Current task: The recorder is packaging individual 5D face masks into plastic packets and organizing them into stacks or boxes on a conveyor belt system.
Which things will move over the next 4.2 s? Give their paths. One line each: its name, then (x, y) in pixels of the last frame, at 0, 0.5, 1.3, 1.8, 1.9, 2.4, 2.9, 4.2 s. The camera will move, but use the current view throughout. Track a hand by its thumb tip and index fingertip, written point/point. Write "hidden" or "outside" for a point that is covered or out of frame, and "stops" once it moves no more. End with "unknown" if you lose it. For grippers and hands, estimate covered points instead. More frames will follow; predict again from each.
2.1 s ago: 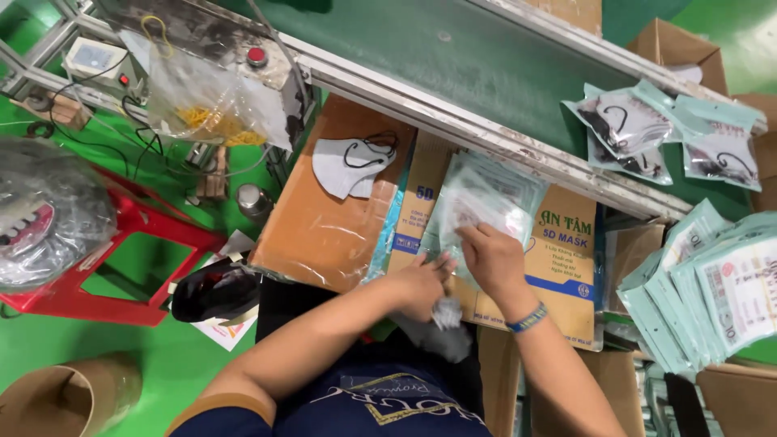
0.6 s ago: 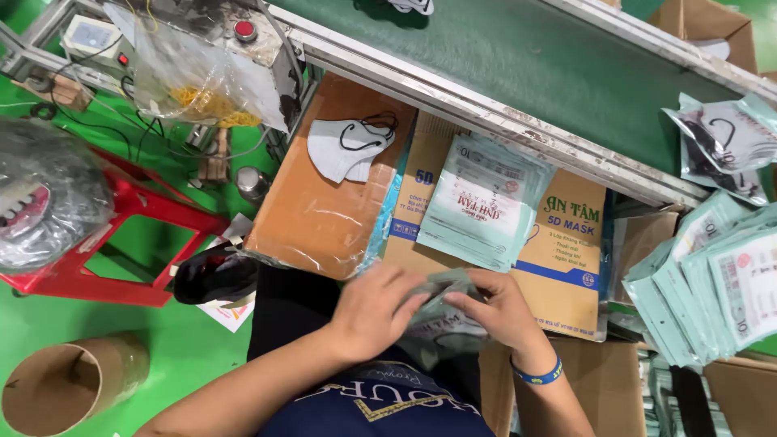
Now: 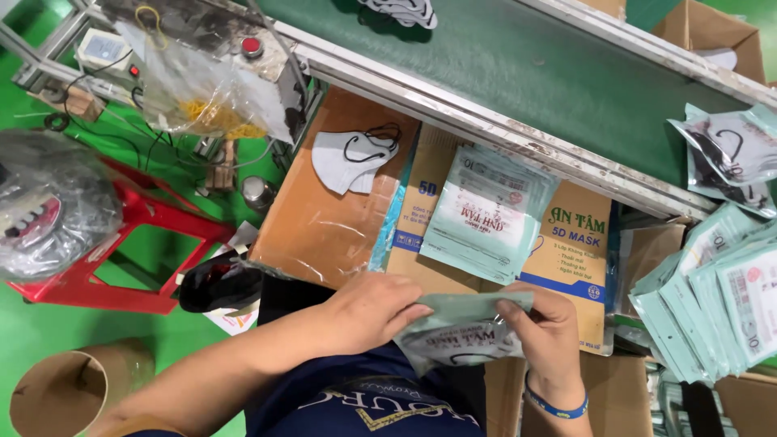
mint green plastic mask packet: (461, 330) (459, 308) (669, 127) stops
stack of grey face masks: (461, 340) (459, 317) (665, 131) stops
stack of grey face masks: (401, 10) (401, 10) (394, 11) (437, 215) (408, 227) (334, 259) (344, 284) (434, 326)
left hand: (425, 313)/(411, 304) (463, 286)/(447, 278) (399, 44)/(423, 30) (407, 213)/(394, 127) (389, 243)/(386, 163) (342, 287)/(337, 223) (353, 288)/(352, 245) (433, 332)/(447, 308)
right hand: (501, 304)/(497, 299) (497, 291)/(495, 281) (562, 202)/(585, 178) (439, 235)/(448, 217) (420, 254)/(432, 233) (357, 279)/(367, 252) (355, 292)/(358, 265) (467, 274)/(470, 266)

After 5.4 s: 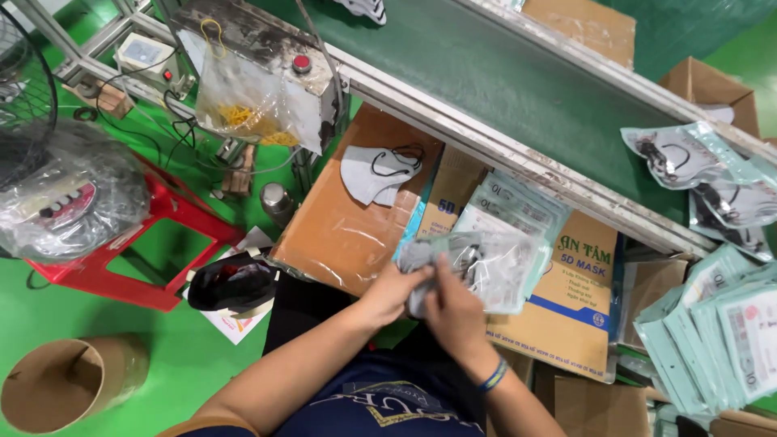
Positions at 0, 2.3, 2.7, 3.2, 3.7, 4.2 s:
mint green plastic mask packet: (480, 272) (608, 107) stops
stack of grey face masks: (447, 265) (619, 107) stops
stack of grey face masks: hidden (463, 40) (491, 182) (414, 233) (397, 236) (419, 252)
left hand: (430, 272)/(437, 261) (447, 58)/(456, 37) (481, 196)/(471, 140) (398, 257)/(417, 200) (390, 261)/(392, 211) (405, 290)/(413, 232)
right hand: (435, 290)/(447, 253) (547, 258)/(549, 248) (478, 219)/(499, 194) (424, 265)/(446, 209) (398, 274)/(407, 219) (404, 284)/(406, 266)

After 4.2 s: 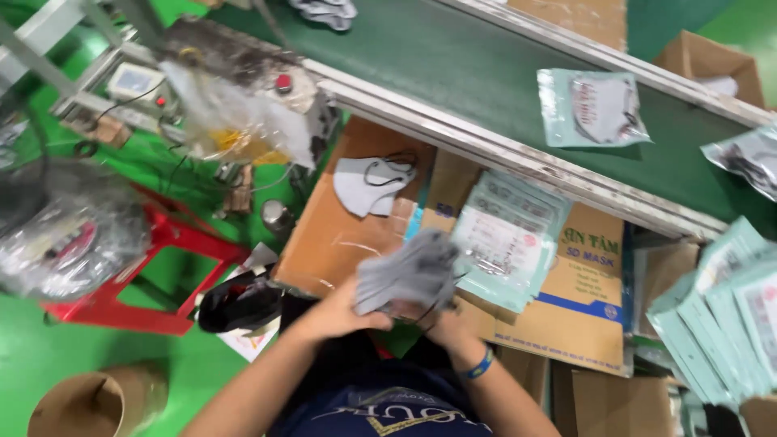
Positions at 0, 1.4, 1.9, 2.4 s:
mint green plastic mask packet: (504, 246) (513, 275) (438, 359) (449, 355)
stack of grey face masks: (409, 277) (443, 258) (441, 364) (449, 362)
left hand: (391, 325)/(397, 261) (442, 270)/(446, 257) (448, 372)/(455, 360) (433, 341)/(432, 334)
right hand: (400, 307)/(400, 289) (446, 286)/(457, 247) (440, 358)/(436, 325) (467, 337)/(457, 329)

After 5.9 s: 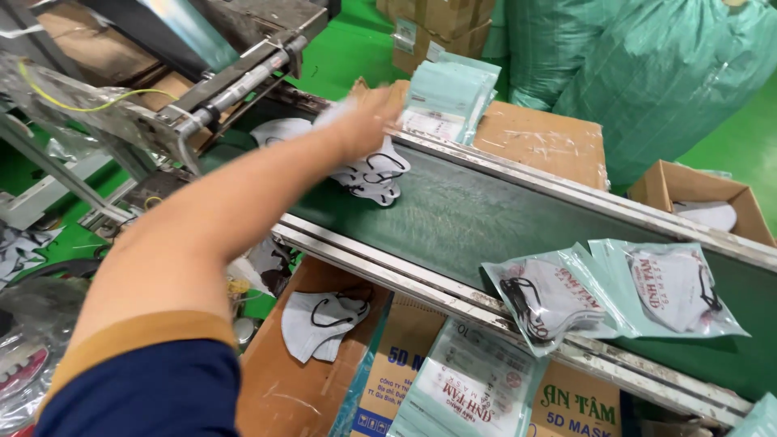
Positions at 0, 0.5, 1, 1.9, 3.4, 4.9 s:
mint green plastic mask packet: (471, 386) (471, 386) (471, 386) (471, 386) (463, 365) (484, 390)
stack of grey face masks: (368, 168) (379, 179) (411, 165) (364, 359) (322, 402) (410, 375)
left hand: (374, 138)/(397, 124) (359, 211)/(377, 167) (405, 179)/(404, 168) (336, 415)/(355, 364) (315, 409)/(328, 376) (406, 384)/(410, 371)

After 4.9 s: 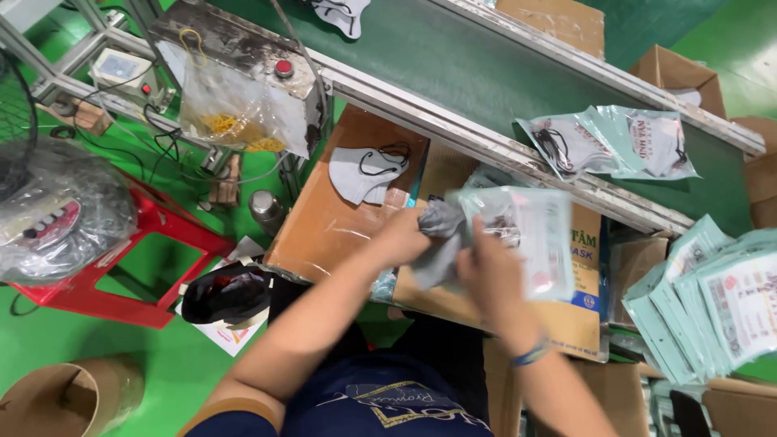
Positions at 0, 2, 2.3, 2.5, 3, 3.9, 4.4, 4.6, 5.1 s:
mint green plastic mask packet: (512, 243) (601, 102) stops
stack of grey face masks: (441, 240) (610, 106) stops
stack of grey face masks: hidden (418, 30) (416, 40) (451, 35) (462, 203) (393, 218) (385, 206) (377, 194) (376, 228)
left hand: (448, 241)/(446, 233) (436, 77)/(476, 47) (405, 53)/(424, 52) (435, 42)/(452, 26) (437, 194)/(430, 129) (375, 237)/(372, 192) (381, 237)/(382, 217) (378, 213)/(379, 186) (355, 251)/(366, 204)
right hand: (466, 252)/(474, 219) (579, 284)/(575, 276) (558, 294)/(558, 289) (521, 231)/(524, 217) (455, 233)/(455, 223) (396, 247)/(409, 198) (394, 227)/(397, 216) (403, 234)/(418, 191) (388, 260)/(391, 210)

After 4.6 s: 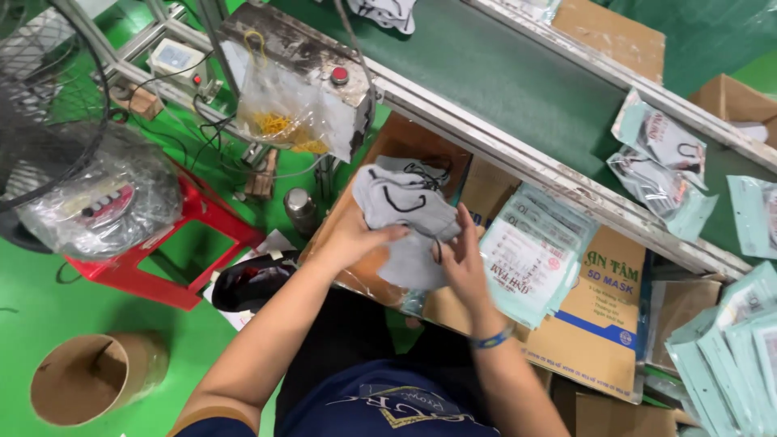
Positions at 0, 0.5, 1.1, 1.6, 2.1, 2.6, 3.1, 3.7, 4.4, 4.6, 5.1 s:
mint green plastic mask packet: (531, 257) (531, 257) (531, 257) (531, 257) (514, 249) (511, 263) (505, 262) (456, 354) (460, 351) (566, 274) (710, 162)
stack of grey face masks: (407, 212) (401, 248) (426, 266) (393, 283) (464, 361) (454, 288) (457, 263) (456, 361) (459, 357) (559, 289) (698, 165)
left hand: (405, 232)/(408, 204) (377, 267)/(392, 219) (407, 283)/(406, 239) (395, 302)/(405, 281) (449, 348)/(458, 343) (448, 291)/(464, 278) (447, 273)/(453, 261) (467, 368)/(474, 358) (459, 322)/(447, 315) (531, 241)/(535, 210) (414, 57)/(408, 52)
right hand: (429, 254)/(449, 211) (411, 280)/(418, 228) (410, 286)/(403, 267) (496, 308)/(494, 291) (502, 297)/(502, 280) (511, 286)/(499, 276) (457, 292)/(471, 257) (464, 341)/(465, 292) (509, 327)/(501, 319) (640, 248)/(637, 264) (668, 261)/(691, 249)

